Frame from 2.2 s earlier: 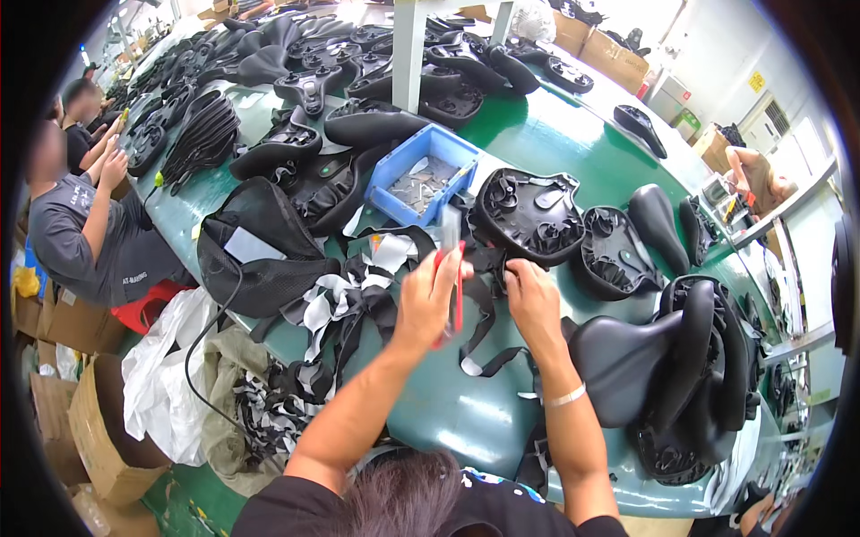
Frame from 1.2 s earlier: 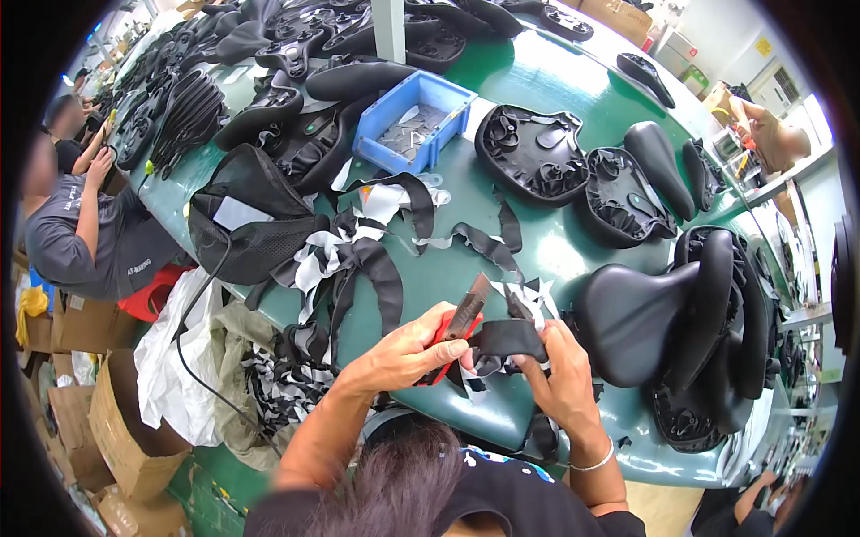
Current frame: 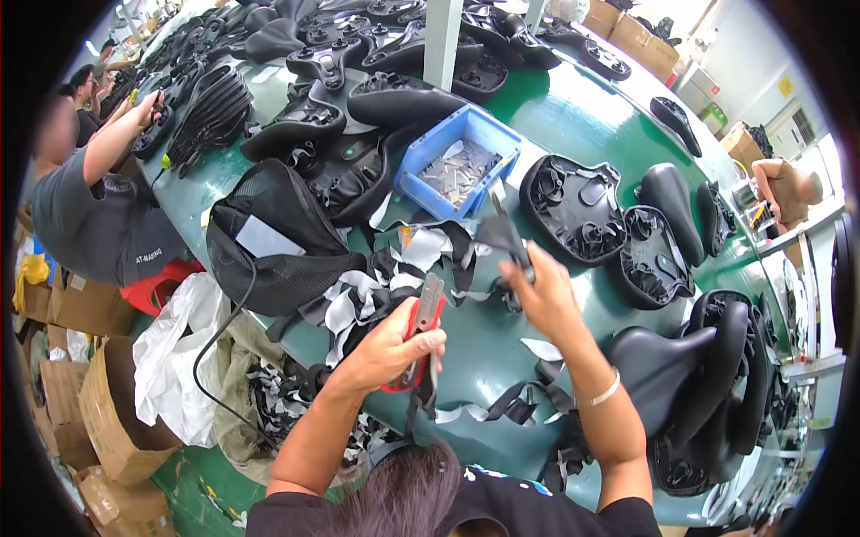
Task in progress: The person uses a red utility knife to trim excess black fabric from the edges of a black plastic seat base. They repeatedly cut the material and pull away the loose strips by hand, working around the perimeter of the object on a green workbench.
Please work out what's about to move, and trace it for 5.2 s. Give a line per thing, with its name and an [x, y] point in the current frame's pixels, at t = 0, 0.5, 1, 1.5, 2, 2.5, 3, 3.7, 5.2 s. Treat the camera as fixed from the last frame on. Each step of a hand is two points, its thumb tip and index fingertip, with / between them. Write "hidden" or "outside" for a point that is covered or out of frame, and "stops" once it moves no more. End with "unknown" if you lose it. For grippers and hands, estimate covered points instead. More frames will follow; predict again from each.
red utility knife: [421, 333] [519, 260] [538, 367] [614, 385] [589, 400] [581, 400] [547, 449] [584, 367] [568, 442]
black bicycle seat: [669, 204] [669, 204] [651, 197] [662, 215] [509, 354] [491, 368] [476, 388] [483, 374] [496, 390]
black fabric strip: hidden hidden hidden hidden hidden hidden hidden [536, 352] [558, 326]
left hand: [444, 335]/[442, 318] [508, 267]/[526, 234] [643, 172]/[626, 169] [621, 259]/[662, 222] [492, 325]/[484, 313] [555, 345]/[554, 320] [483, 354]/[475, 351] [560, 395]/[560, 376] [544, 307]/[533, 340]
right hand: [502, 266]/[516, 255] [502, 305]/[527, 251] [525, 383]/[531, 366] [600, 390]/[611, 373] [574, 416]/[591, 393] [584, 421]/[592, 393] [538, 474]/[558, 442] [570, 396]/[585, 367] [560, 462]/[583, 430]

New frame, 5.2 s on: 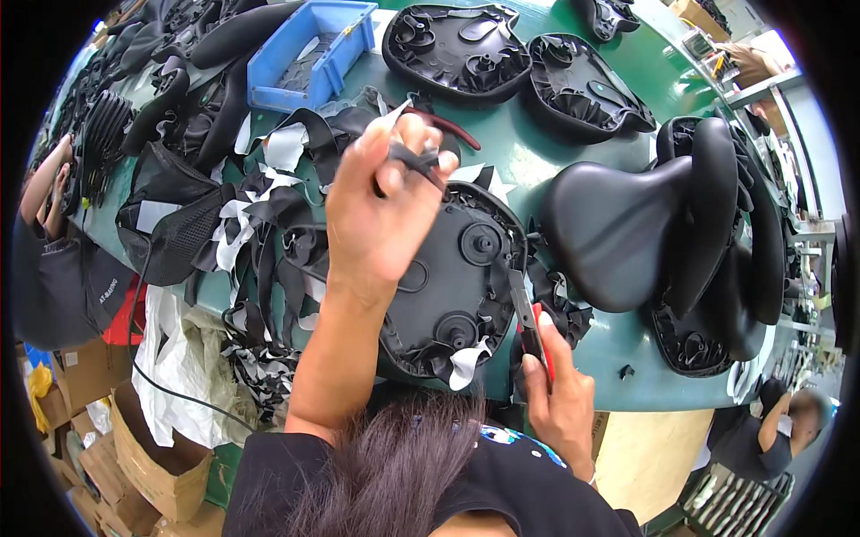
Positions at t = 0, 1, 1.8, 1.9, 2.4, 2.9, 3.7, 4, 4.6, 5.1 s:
red utility knife: [529, 329] [556, 295] [616, 328] [662, 296] outside outside [562, 289] [537, 296] [602, 226] [541, 294]
black bicycle seat: [443, 282] [471, 326] [450, 320] [453, 282] outside outside outside outside outside hidden
black bicycle seat: [605, 16] [605, 16] [605, 16] [605, 16] [605, 16] hidden [428, 268] [435, 265] [421, 295] [426, 320]
black fabric strip: [417, 161] [198, 302] [427, 249] [402, 202] hidden hidden hidden hidden hidden hidden
black fabric strip: hidden hidden hidden hidden hidden hidden hidden hidden [537, 274] [484, 268]
left hand: [381, 140]/[385, 191] [243, 217]/[317, 234] [452, 285]/[423, 257] [405, 213]/[410, 205] [503, 205]/[494, 211] [481, 180]/[474, 160] [418, 202]/[424, 187] [437, 198]/[431, 187] [358, 268]/[308, 241] [497, 278]/[475, 278]
right hand: [527, 357]/[544, 310] [590, 328]/[567, 283] [597, 353]/[618, 321] [638, 316]/[661, 292] outside outside [565, 312]/[569, 268] [551, 330]/[551, 283] [568, 257]/[600, 208] [550, 327]/[546, 280]

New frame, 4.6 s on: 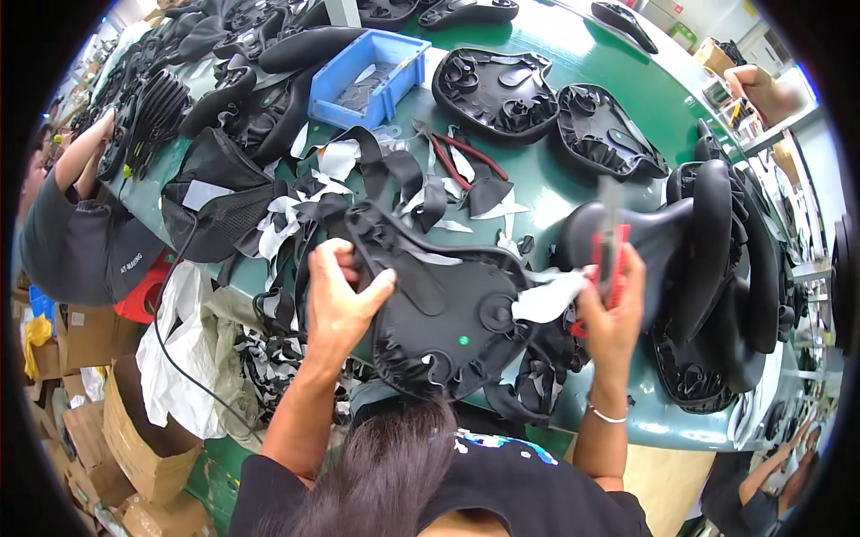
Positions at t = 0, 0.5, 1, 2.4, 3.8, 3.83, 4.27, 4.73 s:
red utility knife: [607, 255] [550, 314] [545, 296] [576, 342] [683, 145] [677, 140] [611, 102] [565, 324]
black bicycle seat: [443, 306] [443, 325] [448, 306] [480, 343] [450, 11] stops
black bicycle seat: [727, 139] [727, 139] [727, 139] [727, 139] [687, 125] [681, 122] [594, 25] [427, 286]
black fabric strip: [548, 295] [501, 284] [501, 241] [530, 146] hidden hidden hidden hidden
left hand: [391, 275]/[348, 246] [512, 294]/[493, 293] [491, 241]/[499, 219] [540, 124]/[544, 154] [544, 237]/[533, 234] [543, 237]/[532, 234] [485, 144]/[490, 139] [386, 229]/[401, 223]
right hand: [576, 282]/[606, 239] [556, 346]/[556, 300] [552, 323]/[555, 275] [584, 377]/[589, 330] [679, 127]/[683, 136] [674, 123]/[677, 133] [610, 84]/[607, 88] [543, 351]/[559, 312]

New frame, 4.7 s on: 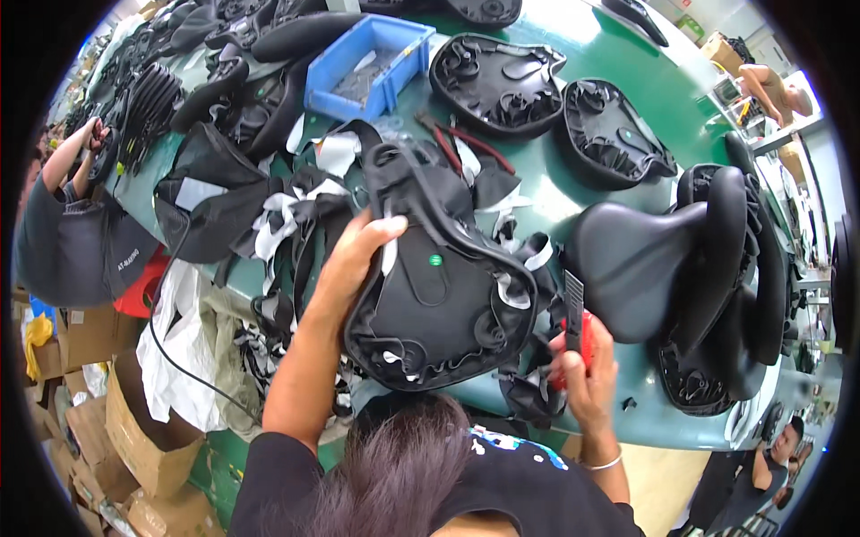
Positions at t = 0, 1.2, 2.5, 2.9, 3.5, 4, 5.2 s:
red utility knife: [575, 329] [578, 325] [556, 340] [553, 312] [552, 348] [563, 294] [539, 265]
black bicycle seat: [437, 289] [438, 315] [477, 330] [479, 344] [471, 308] [477, 333] [454, 309]
black fabric strip: hidden hidden [528, 295] [534, 252] [490, 204] [272, 266] [447, 308]
left hand: [393, 226]/[409, 218] [415, 244]/[408, 234] [522, 334]/[504, 330] [569, 260]/[551, 265] [468, 167]/[469, 191] [180, 214]/[237, 293] [462, 270]/[444, 281]
right hand: [551, 354]/[569, 316] [541, 356]/[574, 310] [561, 379]/[574, 332] [559, 355]/[563, 308] [562, 375]/[569, 327] [588, 323]/[571, 282] [572, 298]/[545, 250]

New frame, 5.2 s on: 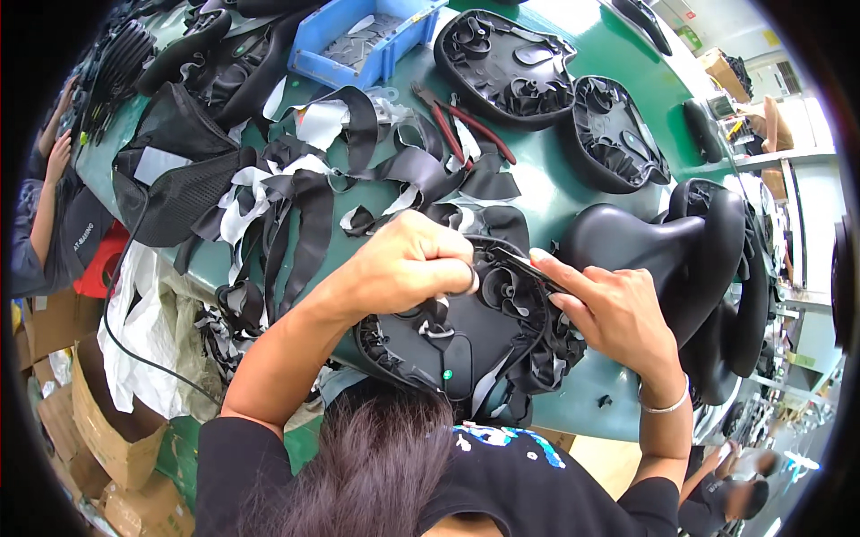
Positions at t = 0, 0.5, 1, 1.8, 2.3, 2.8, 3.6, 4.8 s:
red utility knife: [535, 268] [553, 316] [574, 337] [571, 145] [618, 308] [615, 309] [523, 343] [536, 335]
black bicycle seat: [454, 322] [451, 336] [448, 320] outside outside outside hidden hidden
black bicycle seat: [504, 67] [504, 67] [504, 67] [507, 75] [535, 230] [523, 240] [441, 277] [459, 305]
black fabric strip: [437, 311] [500, 269] [444, 310] hidden hidden hidden hidden hidden
black fabric strip: hidden hidden hidden hidden hidden hidden [512, 292] [490, 205]
left hand: [459, 273]/[437, 284] [509, 265]/[489, 235] [438, 255]/[422, 230] [415, 377]/[427, 369] [360, 280]/[342, 253] [500, 128]/[504, 144] [426, 223]/[423, 208] [511, 192]/[513, 216]
right hand: [566, 304]/[544, 255] [566, 352]/[563, 301] [558, 354]/[584, 319] [547, 130]/[554, 122] [591, 308]/[602, 298] [576, 317]/[587, 303] [516, 375]/[539, 330] [538, 361]/[557, 316]

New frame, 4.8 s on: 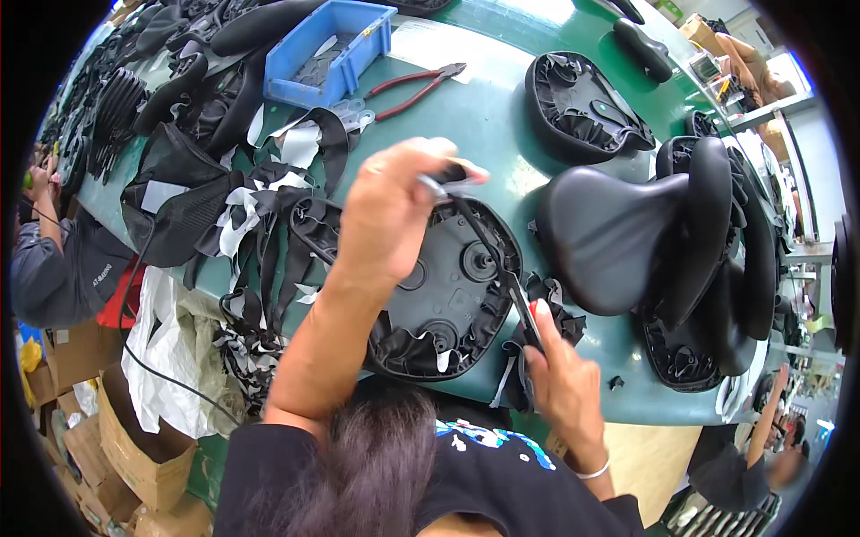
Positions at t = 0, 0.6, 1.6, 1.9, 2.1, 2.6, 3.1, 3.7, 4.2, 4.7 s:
red utility knife: [525, 315] [541, 256] [538, 295] [533, 375] [558, 355] [688, 36] [640, 43] [433, 243] [532, 270] [517, 318]
black bicycle seat: [437, 289] [451, 253] [440, 317] [453, 335] outside stops
black bicycle seat: [642, 48] [642, 48] [642, 48] [642, 48] [642, 48] [642, 48] [617, 10] [471, 125] [426, 249] [411, 275]
black fabric strip: [454, 188] [433, 174] [440, 201] [292, 179] hidden hidden hidden hidden hidden hidden
left hand: [457, 167]/[465, 191] [402, 139]/[434, 142] [430, 76]/[430, 123] [69, 138]/[105, 144] [429, 158]/[400, 135] [429, 55]/[430, 64] [496, 165]/[494, 164] [410, 88]/[450, 113] [441, 176]/[436, 174] [381, 217]/[371, 204]
right hand: [533, 343]/[543, 293] [560, 291]/[548, 243] [552, 327]/[543, 274] [524, 403]/[542, 358] [515, 382]/[560, 328] [664, 23]/[674, 26] [622, 25]/[630, 32] [492, 224]/[462, 191] [559, 304]/[550, 260] [517, 346]/[537, 298]

